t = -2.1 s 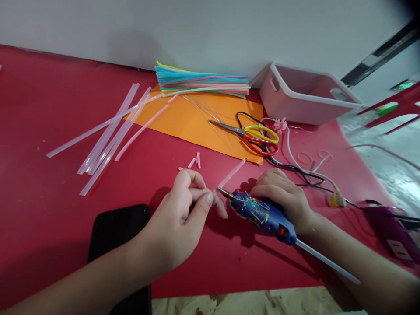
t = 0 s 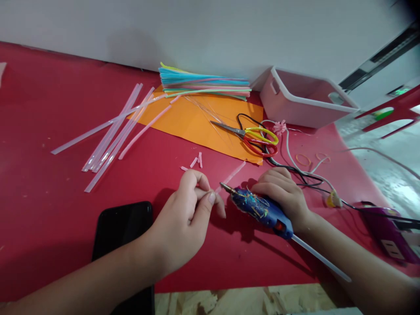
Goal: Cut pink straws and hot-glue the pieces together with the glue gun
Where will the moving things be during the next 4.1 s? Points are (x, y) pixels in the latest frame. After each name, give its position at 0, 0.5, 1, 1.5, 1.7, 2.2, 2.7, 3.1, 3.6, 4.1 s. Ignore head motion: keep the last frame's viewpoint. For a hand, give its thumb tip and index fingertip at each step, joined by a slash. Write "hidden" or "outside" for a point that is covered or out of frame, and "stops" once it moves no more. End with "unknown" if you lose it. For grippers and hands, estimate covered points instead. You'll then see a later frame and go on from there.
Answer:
left hand: (213, 191)/(208, 197) (215, 190)/(211, 194) (216, 190)/(220, 197) (216, 188)/(218, 195) (216, 190)/(220, 195) (215, 191)/(218, 196) (217, 191)/(220, 197) (221, 192)/(221, 197) (220, 191)/(221, 198) (215, 191)/(218, 196)

